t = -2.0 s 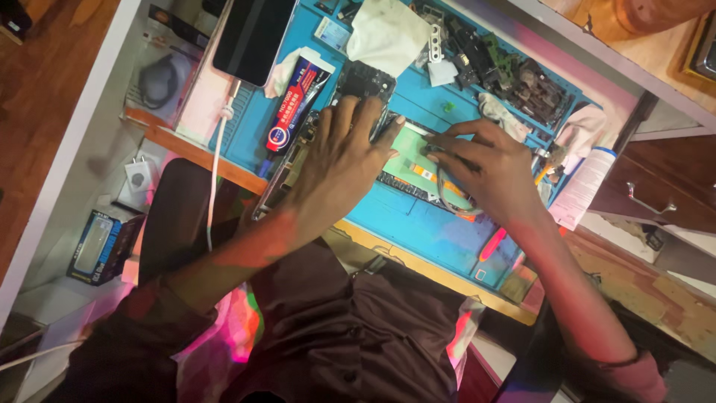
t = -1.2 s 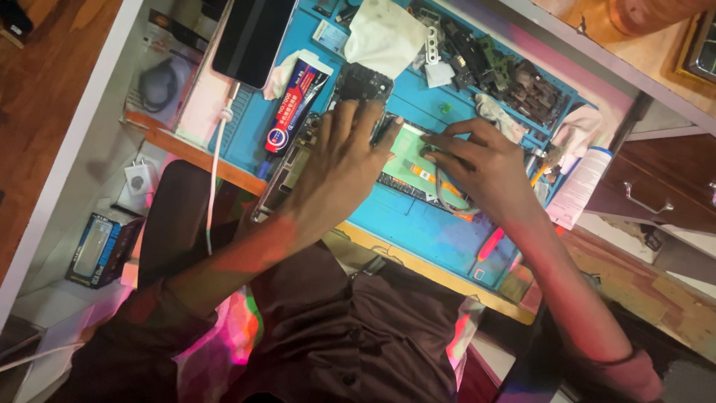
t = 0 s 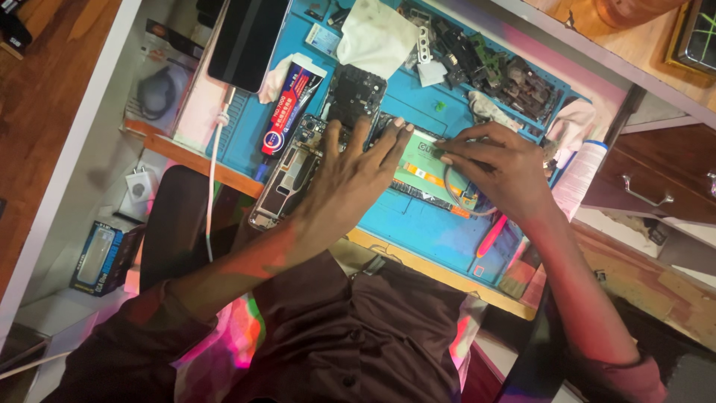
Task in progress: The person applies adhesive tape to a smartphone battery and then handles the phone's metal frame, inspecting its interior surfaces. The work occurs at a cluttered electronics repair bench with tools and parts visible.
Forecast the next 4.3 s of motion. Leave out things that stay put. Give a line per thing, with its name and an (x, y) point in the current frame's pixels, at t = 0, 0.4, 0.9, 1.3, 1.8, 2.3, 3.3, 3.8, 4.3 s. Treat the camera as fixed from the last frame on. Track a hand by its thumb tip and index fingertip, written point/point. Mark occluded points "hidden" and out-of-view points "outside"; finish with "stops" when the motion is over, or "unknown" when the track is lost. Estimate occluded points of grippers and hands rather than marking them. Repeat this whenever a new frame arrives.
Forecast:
thin roll of adhesive tape: (472, 188) (475, 192) (488, 191) (492, 195) (493, 195) (492, 196) (507, 200) (509, 209) (511, 209)
left hand: (371, 169)/(402, 126) (372, 165)/(404, 126) (362, 167)/(410, 127) (362, 169)/(407, 128) (366, 170)/(408, 127) (368, 172)/(406, 126) (434, 210)/(456, 156) (430, 200)/(455, 153) (428, 191)/(456, 151)
right hand: (448, 161)/(444, 145) (450, 170)/(441, 148) (469, 167)/(464, 149) (472, 176)/(467, 160) (472, 176)/(465, 161) (474, 183)/(463, 166) (482, 185)/(485, 152) (482, 195)/(493, 163) (484, 201)/(491, 168)

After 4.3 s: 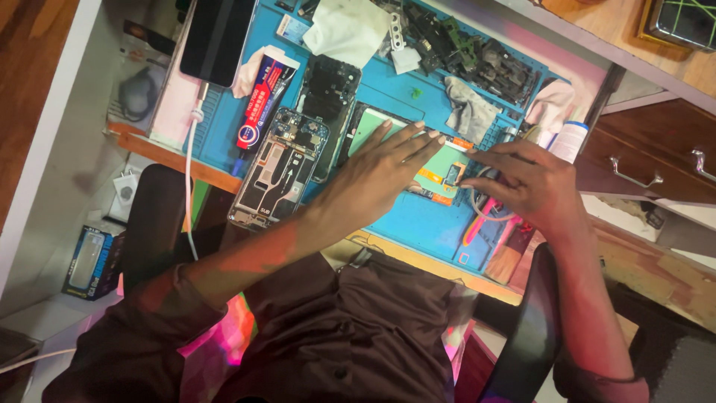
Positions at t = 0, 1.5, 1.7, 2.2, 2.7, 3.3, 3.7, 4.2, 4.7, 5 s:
green-backed phone screen panel: (407, 153) (407, 153) (407, 153) (413, 155) (414, 152) (411, 151) (413, 153) (427, 147) (420, 138) (424, 139)
thin roll of adhesive tape: (496, 195) (492, 191) (493, 193) (498, 195) (497, 195) (495, 196) (507, 216) (496, 238) (485, 240) (489, 235)
left hand: (412, 180)/(438, 138) (442, 175)/(444, 150) (453, 158)/(434, 161) (459, 153)/(435, 167) (462, 150)/(444, 162) (468, 148)/(450, 159) (466, 150)/(450, 159) (463, 160)/(476, 131) (455, 144)/(468, 121) (469, 144)/(489, 113)
right hand: (469, 188)/(474, 154) (482, 160)/(485, 142) (488, 160)/(483, 147) (487, 163)/(489, 153) (484, 166)/(489, 154) (483, 168)/(490, 154) (513, 184)/(522, 172) (501, 213)/(507, 202) (492, 212)/(496, 198) (501, 205)/(508, 192)

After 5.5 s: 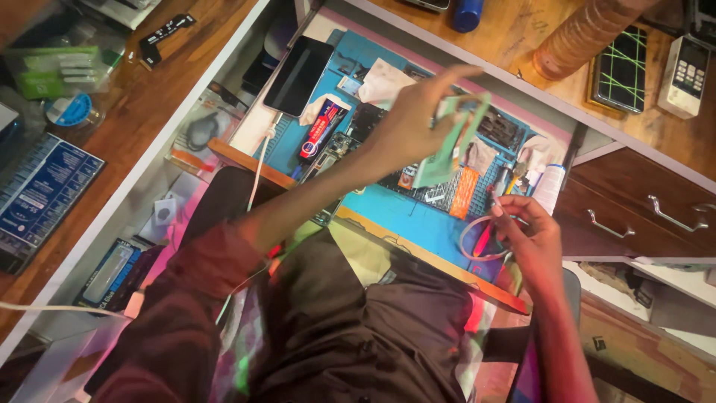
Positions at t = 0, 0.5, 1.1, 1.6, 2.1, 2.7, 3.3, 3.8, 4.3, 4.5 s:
green-backed phone screen panel: (447, 143) (414, 168) (409, 167) (423, 177) (426, 181) (425, 179) (413, 176) stops
thin roll of adhesive tape: (484, 238) (481, 240) (505, 261) (494, 259) (484, 269) (479, 258) (455, 251) (443, 255) (440, 253) (450, 246)
left hand: (455, 119)/(476, 74) (391, 148)/(386, 121) (398, 186)/(389, 114) (394, 195)/(398, 137) (393, 200)/(396, 153) (401, 200)/(409, 144) (436, 223)/(436, 215) (420, 223)/(421, 218) (411, 217)/(410, 212) (407, 205)/(407, 197)
right hand: (496, 213)/(497, 204) (490, 218)/(490, 206) (513, 240)/(510, 229) (491, 243)/(488, 232) (481, 246)/(478, 235) (473, 239)/(469, 229) (458, 232)/(454, 223) (440, 239)/(438, 221) (438, 234)/(438, 218) (443, 223)/(445, 206)

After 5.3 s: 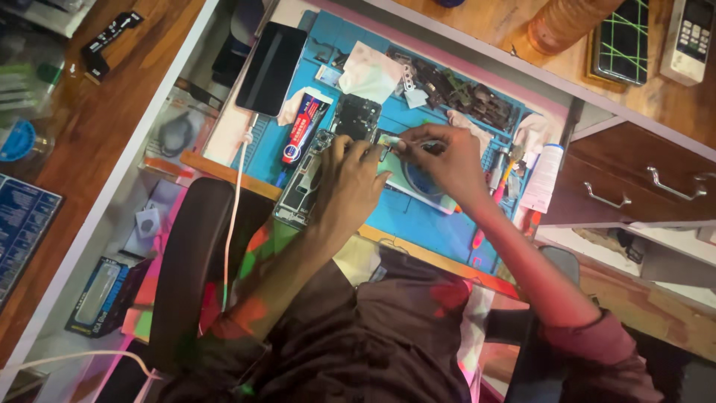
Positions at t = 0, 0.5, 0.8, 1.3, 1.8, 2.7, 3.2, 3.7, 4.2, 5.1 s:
thin roll of adhesive tape: (426, 170) (421, 168) (421, 169) (420, 170) (422, 171) (436, 181) (436, 178) (436, 179) (439, 179) (458, 189)
left hand: (389, 176)/(381, 148) (388, 175)/(379, 145) (388, 175)/(379, 146) (388, 175)/(379, 145) (390, 176)/(381, 151) (391, 172)/(385, 139) (392, 170)/(384, 139) (390, 173)/(383, 141) (391, 172)/(384, 139) (382, 169)/(402, 145)
right hand: (402, 144)/(401, 139) (402, 146)/(404, 138) (402, 146)/(406, 138) (402, 147)/(406, 139) (402, 149)/(405, 141) (413, 166)/(412, 144) (413, 172)/(412, 152) (414, 171)/(413, 152) (415, 170)/(412, 153) (439, 175)/(431, 164)

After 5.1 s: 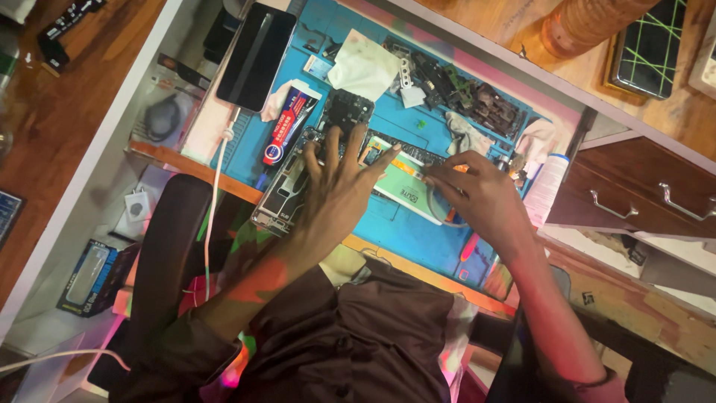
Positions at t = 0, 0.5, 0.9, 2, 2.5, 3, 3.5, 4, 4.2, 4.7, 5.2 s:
thin roll of adhesive tape: (452, 203) (453, 204) (455, 206) (487, 228) (486, 229) (495, 240) (495, 244) (495, 247) (493, 245) (491, 245) (483, 246)
left hand: (371, 172)/(396, 147) (368, 174)/(392, 149) (390, 189)/(415, 160) (411, 204)/(420, 162) (407, 197)/(436, 172) (408, 199)/(437, 174) (404, 200)/(440, 178) (403, 194)/(443, 176) (403, 193)/(442, 176) (399, 201)/(441, 178) (400, 197)/(429, 175)
right hand: (433, 185)/(425, 172) (433, 187)/(428, 175) (437, 186)/(429, 176) (469, 207)/(450, 186) (466, 203)/(451, 188) (469, 209)/(463, 197) (470, 211)/(463, 198) (467, 217)/(464, 194) (465, 212)/(463, 194) (465, 211)/(467, 186) (468, 222)/(454, 199)

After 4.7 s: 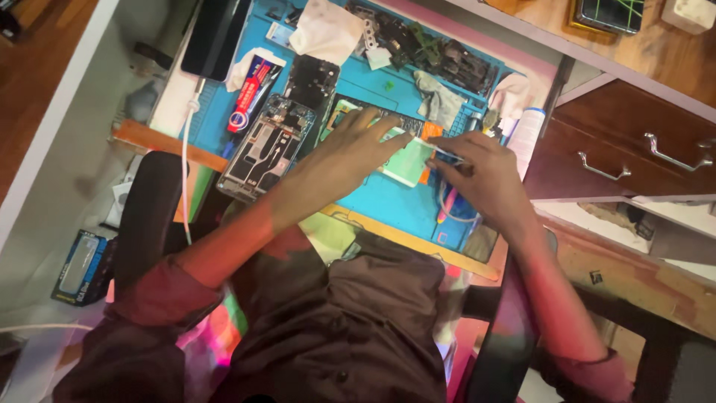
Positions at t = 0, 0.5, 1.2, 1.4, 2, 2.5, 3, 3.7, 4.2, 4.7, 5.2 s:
green-backed phone screen panel: (377, 144) (374, 149) (364, 159) (360, 169) (354, 182) (352, 186) (372, 175) (374, 173) (378, 171) (377, 163) (378, 165)
thin roll of adhesive tape: (460, 198) (453, 201) (447, 206) (447, 207) (438, 212) (435, 217) (456, 193) hidden hidden hidden hidden
flat black and orange box: (387, 134) (387, 134) (387, 134) (387, 134) (387, 134) (380, 155) (377, 161) stops
left hand: (367, 161)/(406, 134) (367, 157)/(395, 133) (392, 162)/(415, 148) (394, 167)/(409, 154) (396, 177)/(407, 162) (401, 196)/(401, 182) (418, 162)/(418, 158) (422, 161)/(425, 153) (427, 163)/(431, 156) (429, 155)/(435, 146) (432, 160)/(437, 150)
right hand: (432, 166)/(433, 141) (438, 178)/(422, 156) (421, 177)/(432, 167) (416, 180)/(430, 167) (416, 189)/(419, 175) (415, 197)/(418, 189) (436, 162)/(437, 153) (436, 164)/(447, 156) (442, 170)/(449, 166) (439, 172)/(445, 164) (442, 172)/(447, 169)

